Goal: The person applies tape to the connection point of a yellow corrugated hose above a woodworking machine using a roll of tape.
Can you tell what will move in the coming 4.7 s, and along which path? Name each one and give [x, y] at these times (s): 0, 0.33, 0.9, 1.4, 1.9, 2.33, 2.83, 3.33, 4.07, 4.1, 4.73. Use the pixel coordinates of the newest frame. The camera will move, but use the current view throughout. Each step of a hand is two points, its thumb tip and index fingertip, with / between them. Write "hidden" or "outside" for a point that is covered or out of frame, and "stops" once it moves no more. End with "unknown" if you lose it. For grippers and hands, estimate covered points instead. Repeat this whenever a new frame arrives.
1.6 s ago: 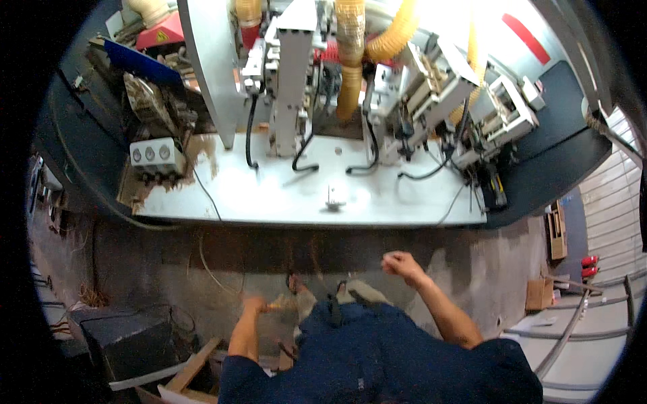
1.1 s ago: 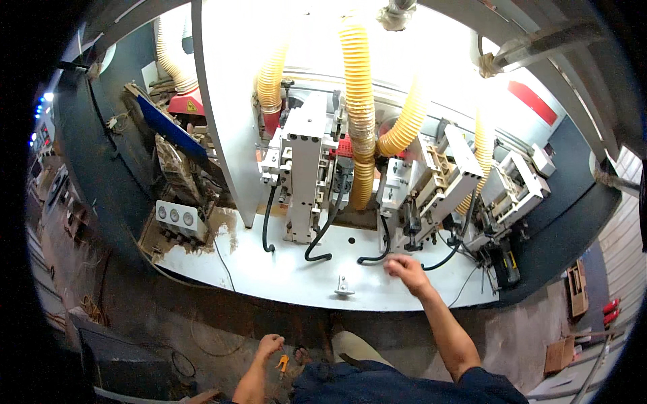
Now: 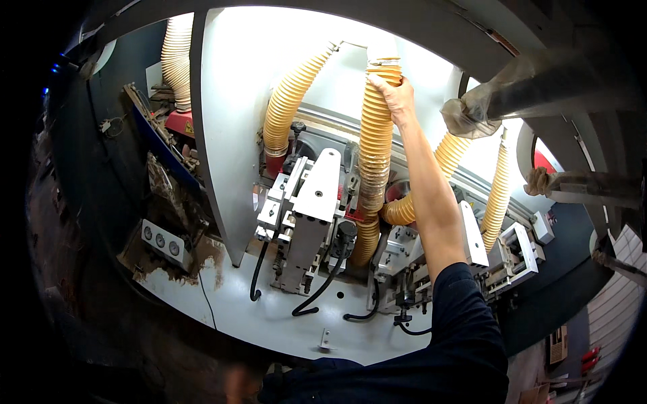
roll of clear packing tape: hidden hidden hidden hidden hidden hidden hidden [69, 174] [81, 175] [81, 172] [52, 197]
left hand: [243, 371]/[244, 373] [241, 368]/[241, 369] [229, 345]/[233, 346] [243, 368]/[247, 370] outside outside [125, 351]/[130, 355] [79, 249]/[81, 252] [88, 190]/[88, 189] [87, 188]/[88, 187] [69, 212]/[72, 217]
right hand: [372, 79]/[383, 75] [375, 71]/[384, 69] [373, 82]/[384, 78] [379, 97]/[388, 96] [316, 254]/[325, 233] [177, 305]/[174, 298] [98, 303]/[101, 302] [81, 246]/[84, 247] [87, 261]/[91, 264] [85, 256]/[89, 260] [66, 225]/[75, 217]

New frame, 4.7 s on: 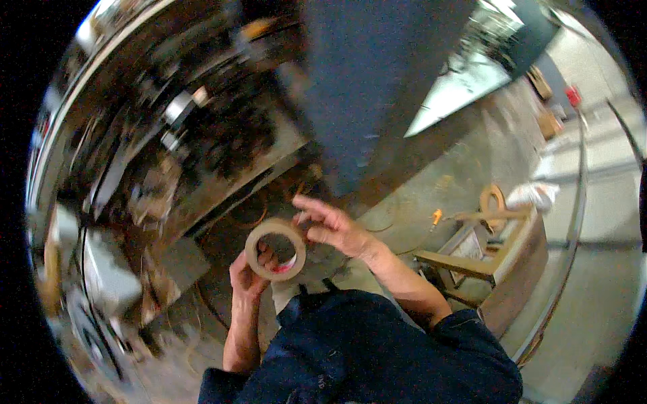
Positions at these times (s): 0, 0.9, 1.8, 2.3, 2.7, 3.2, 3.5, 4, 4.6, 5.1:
roll of clear packing tape: [275, 249] [530, 151] [546, 62] [530, 43] [521, 50] [516, 50] [501, 14] outside outside outside
left hand: [248, 249]/[260, 241] [477, 150]/[476, 160] [514, 86]/[510, 74] [510, 55]/[505, 48] [496, 61]/[494, 62] [501, 55]/[499, 57] [502, 4]/[495, 6] outside outside outside
right hand: [309, 238]/[298, 202] [510, 162]/[508, 164] [519, 73]/[517, 73] [515, 44]/[514, 45] [505, 52]/[502, 52] [478, 41]/[475, 42] outside outside outside outside

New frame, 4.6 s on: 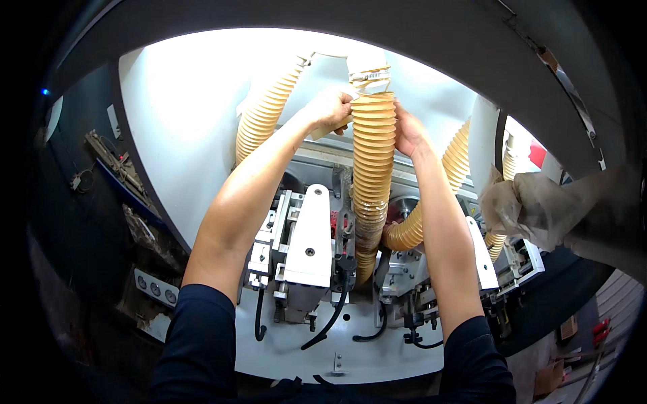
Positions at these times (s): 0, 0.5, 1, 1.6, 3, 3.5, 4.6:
roll of clear packing tape: [330, 123] [332, 116] [337, 128] [334, 123] [331, 109] [415, 97] [415, 90]
yellow corrugated hose with taped joint: [373, 162] [374, 161] [372, 162] [371, 163] [371, 173] [371, 179] [377, 165]
left hand: [354, 105]/[355, 114] [340, 106]/[339, 114] [367, 110]/[359, 111] [351, 101]/[350, 105] [344, 99]/[348, 86] [446, 91]/[447, 84] [361, 92]/[369, 84]
right hand: [398, 100]/[379, 104] [380, 98]/[371, 99] [371, 104]/[368, 101] [387, 106]/[386, 106] [365, 121]/[379, 104] [366, 121]/[382, 107] [377, 119]/[394, 94]

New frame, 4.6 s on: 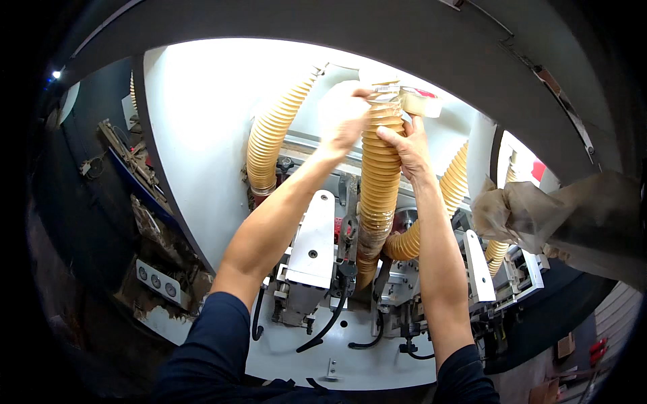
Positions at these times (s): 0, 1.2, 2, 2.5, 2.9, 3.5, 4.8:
roll of clear packing tape: [421, 102] hidden [348, 97] [352, 99] [347, 99] [341, 107] [382, 114]
yellow corrugated hose with taped joint: [380, 174] [376, 168] [375, 167] [375, 167] [372, 166] [373, 162] [372, 174]
left hand: [368, 102]/[376, 95] [367, 108]/[371, 87] [333, 104]/[333, 91] [335, 105]/[336, 92] [331, 107]/[332, 93] [324, 118]/[325, 102] [370, 137]/[360, 114]
right hand: [382, 129]/[400, 106] [384, 132]/[392, 109] [389, 127]/[397, 105] [378, 117]/[388, 101] [383, 114]/[387, 102] [384, 101]/[389, 92] [385, 94]/[377, 89]

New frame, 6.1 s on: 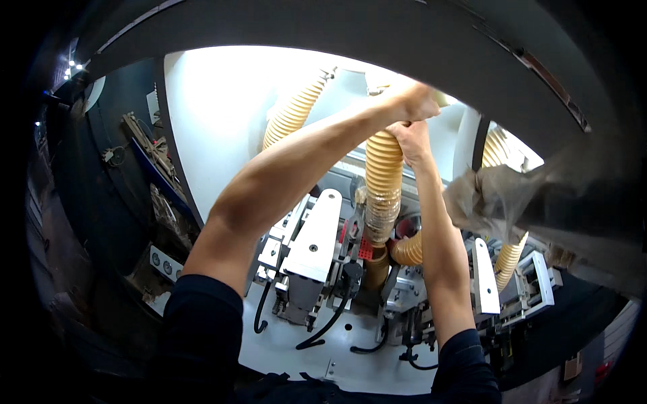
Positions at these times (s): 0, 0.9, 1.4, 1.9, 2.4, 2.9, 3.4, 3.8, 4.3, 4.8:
roll of clear packing tape: [437, 98] [424, 91] [427, 94] [360, 103] [357, 120] [452, 103] [438, 97] stops
yellow corrugated hose with taped joint: [384, 172] [386, 161] [382, 154] [377, 157] [379, 168] [379, 150] [386, 176] [381, 159] [382, 154] [384, 151]
left hand: [440, 109]/[436, 88] [364, 99]/[374, 97] [389, 72]/[399, 75] [339, 90]/[347, 92] [332, 110]/[344, 112] [421, 87]/[431, 86] [445, 115]/[448, 129] [373, 97]/[383, 93] [400, 78]/[414, 82] [397, 66]/[411, 68]
right hand: [384, 122]/[393, 101] [392, 119]/[405, 98] [392, 120]/[404, 101] [392, 117]/[399, 101] [388, 115]/[396, 97] [418, 115]/[419, 103] [419, 104]/[414, 102] [413, 94]/[401, 95] [412, 97]/[407, 96] [416, 100]/[407, 101]

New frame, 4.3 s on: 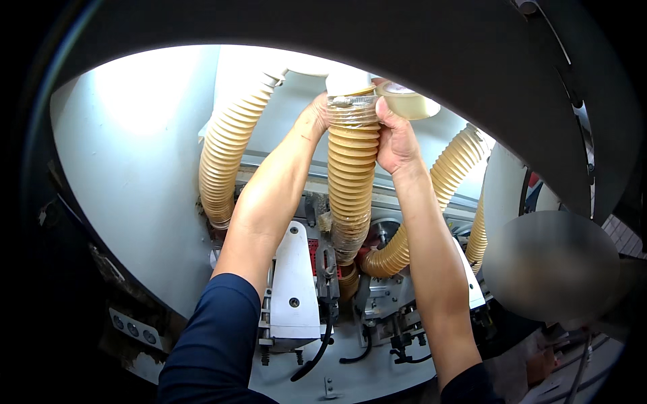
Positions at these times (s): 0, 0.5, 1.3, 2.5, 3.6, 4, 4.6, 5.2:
roll of clear packing tape: [408, 100] [403, 98] [295, 117] [400, 120] [403, 98] [380, 94] [324, 100] [308, 102]
yellow corrugated hose with taped joint: [352, 177] [353, 173] [348, 185] [337, 172] [353, 183] stops
left hand: [358, 77]/[373, 80] [352, 62]/[367, 63] [272, 104]/[280, 107] [358, 108]/[379, 109] [368, 115]/[351, 100] [343, 116]/[339, 96] [335, 107]/[332, 84] [288, 123]/[287, 103]
right hand: [379, 102]/[370, 99] [384, 105]/[368, 104] [357, 117]/[355, 97] [428, 131]/[411, 116] [424, 95]/[428, 83] [389, 81]/[381, 75] [368, 76]/[360, 77] [340, 120]/[354, 93]

